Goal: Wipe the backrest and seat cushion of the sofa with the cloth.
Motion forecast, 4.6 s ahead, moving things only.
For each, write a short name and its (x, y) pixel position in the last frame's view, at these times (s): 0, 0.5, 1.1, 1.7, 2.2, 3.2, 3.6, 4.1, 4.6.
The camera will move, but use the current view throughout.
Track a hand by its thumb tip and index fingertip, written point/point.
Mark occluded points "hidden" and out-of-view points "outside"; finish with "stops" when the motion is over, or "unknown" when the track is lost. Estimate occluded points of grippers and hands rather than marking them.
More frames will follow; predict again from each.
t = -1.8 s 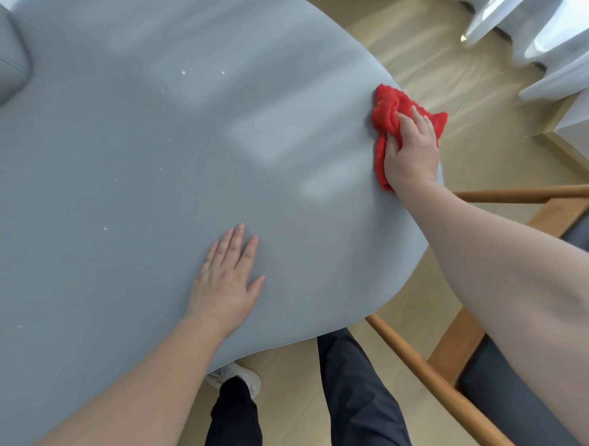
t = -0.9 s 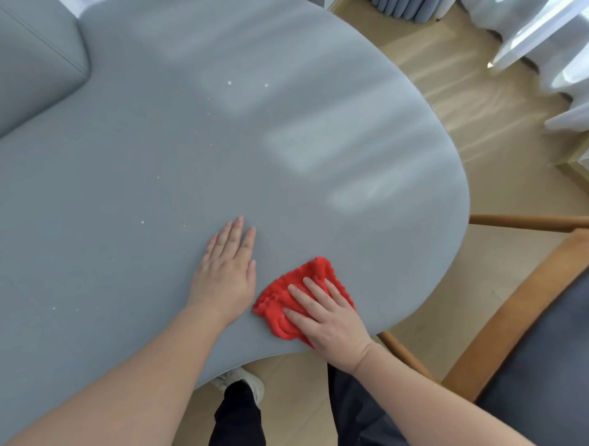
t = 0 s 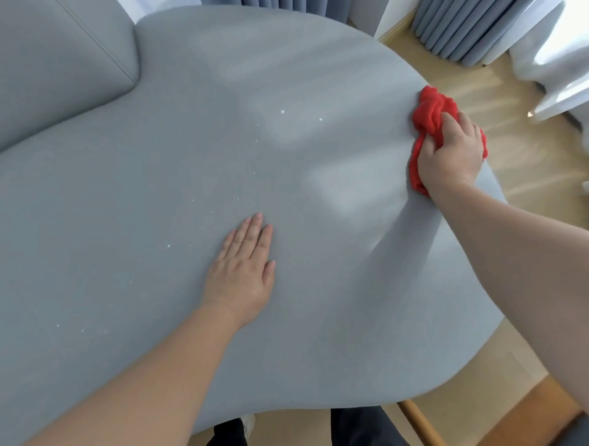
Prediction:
red cloth: (439, 127) (374, 165) (288, 229) (333, 113) (352, 51) (246, 197) (235, 113) (236, 32) (205, 110)
left hand: (270, 258)/(261, 227) (232, 283)/(222, 250) (199, 288)/(186, 255) (165, 255)/(145, 225) stops
right hand: (430, 138)/(431, 129) (367, 195)/(364, 173) (290, 259)/(278, 240) (329, 126)/(330, 101) (339, 48)/(348, 53) (245, 221)/(234, 211) (232, 130)/(226, 115) (220, 44)/(231, 34) (210, 135)/(204, 124)

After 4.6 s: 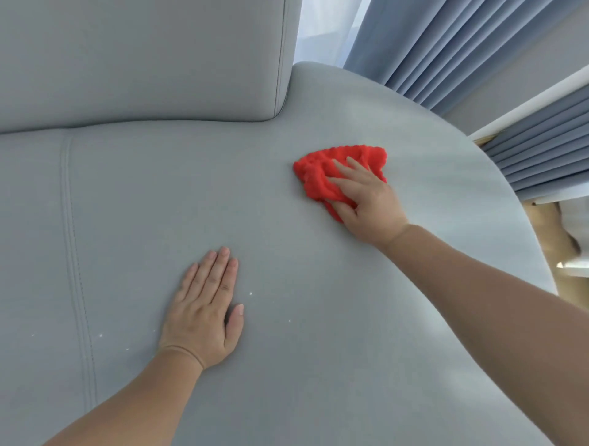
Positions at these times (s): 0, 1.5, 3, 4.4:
red cloth: (337, 172) (286, 181) outside (173, 167)
left hand: (237, 299)/(229, 256) (239, 300)/(231, 257) outside/(123, 424) (82, 418)/(76, 373)
right hand: (333, 198)/(325, 181) (274, 204)/(272, 188) outside (158, 181)/(159, 154)

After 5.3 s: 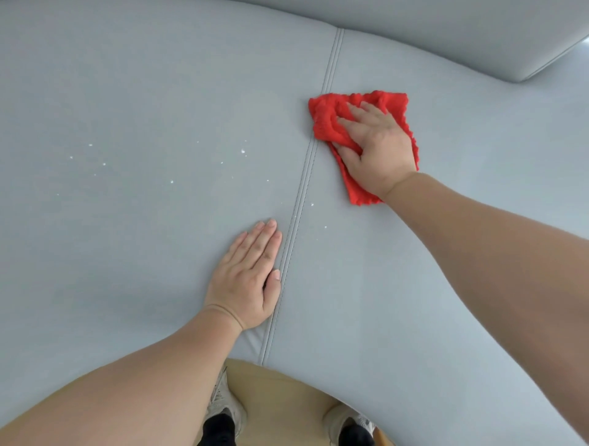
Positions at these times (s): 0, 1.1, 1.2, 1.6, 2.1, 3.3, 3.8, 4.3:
red cloth: (359, 131) (287, 313) (287, 312) (274, 240) (285, 135) (247, 62) (210, 161) (186, 265)
left hand: (274, 265)/(275, 230) (148, 283)/(151, 250) (140, 278)/(144, 245) (128, 254)/(130, 222) (132, 253)/(135, 220) (132, 252)/(136, 218) (131, 253)/(136, 220) (84, 279)/(93, 247)
right hand: (337, 143)/(336, 123) (268, 330)/(263, 304) (266, 327)/(262, 302) (253, 249)/(258, 224) (262, 148)/(274, 124) (226, 76)/(229, 51) (186, 182)/(191, 157) (163, 281)/(166, 256)

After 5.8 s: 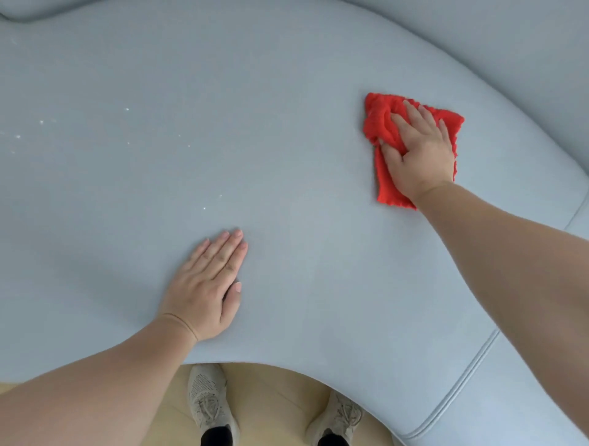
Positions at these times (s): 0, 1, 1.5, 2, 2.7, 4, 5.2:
red cloth: (408, 136) (432, 59) (376, 79) (335, 156) (306, 300) (248, 177) (259, 7)
left hand: (235, 277)/(241, 238) (236, 272)/(243, 237) (235, 273)/(243, 235) (235, 274)/(242, 237) (219, 280)/(224, 246) (122, 263)/(122, 227) (123, 264)/(121, 224)
right hand: (385, 143)/(391, 114) (418, 53)/(425, 44) (350, 90)/(354, 65) (308, 171)/(312, 144) (279, 310)/(284, 279) (221, 184)/(228, 159) (235, 2)/outside

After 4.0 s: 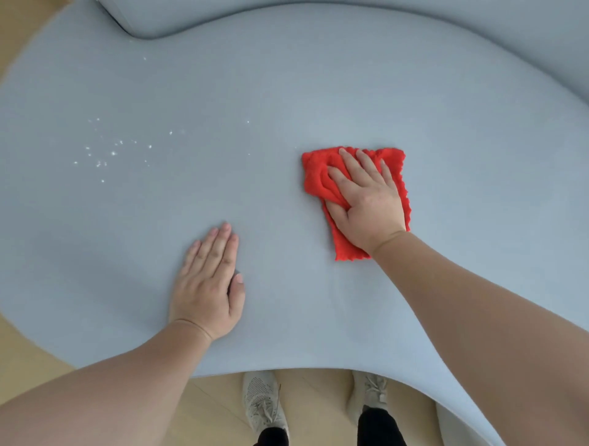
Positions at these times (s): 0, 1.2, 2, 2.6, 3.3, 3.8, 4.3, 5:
red cloth: (353, 189) (362, 26) (298, 152) (306, 292) (236, 252) (223, 173) (220, 79) (207, 41)
left hand: (237, 269)/(230, 235) (235, 271)/(231, 231) (234, 271)/(230, 234) (212, 277)/(211, 243) (77, 253)/(59, 221) (85, 253)/(69, 220) (87, 248)/(70, 219) (89, 249)/(72, 218)
right hand: (329, 195)/(330, 171) (344, 22)/(352, 17) (277, 176)/(272, 149) (282, 308)/(277, 280) (215, 267)/(208, 240) (203, 191)/(199, 164) (197, 92)/(195, 68) (178, 34)/(195, 34)

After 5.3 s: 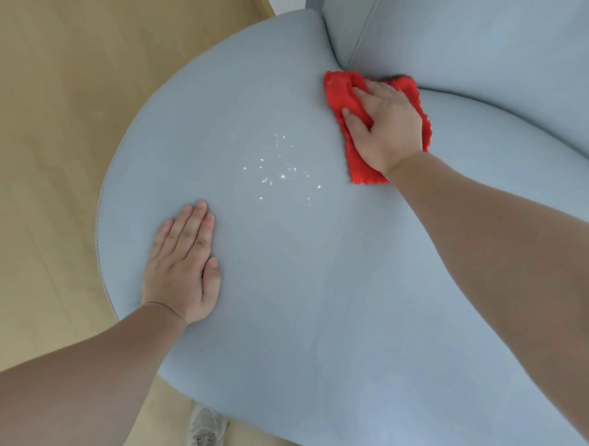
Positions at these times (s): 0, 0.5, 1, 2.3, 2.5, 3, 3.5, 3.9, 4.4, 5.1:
red cloth: (374, 116) (334, 161) (283, 280) (262, 176) (286, 132) (301, 103) (307, 67) (282, 44) (218, 103) (144, 181)
left hand: (212, 252)/(208, 210) (213, 253)/(209, 212) (202, 254)/(208, 214) (137, 198)/(143, 160) (154, 180)/(153, 145) (153, 178)/(154, 143) (153, 177)/(152, 141) (154, 177)/(155, 141) (70, 232)/(82, 205) (43, 267)/(59, 236)
right hand: (350, 109)/(353, 89) (305, 163)/(311, 141) (255, 284)/(261, 251) (233, 180)/(245, 155) (257, 126)/(270, 107) (274, 96)/(285, 77) (281, 56)/(293, 33) (253, 39)/(259, 21) (176, 104)/(190, 84) (104, 205)/(120, 191)

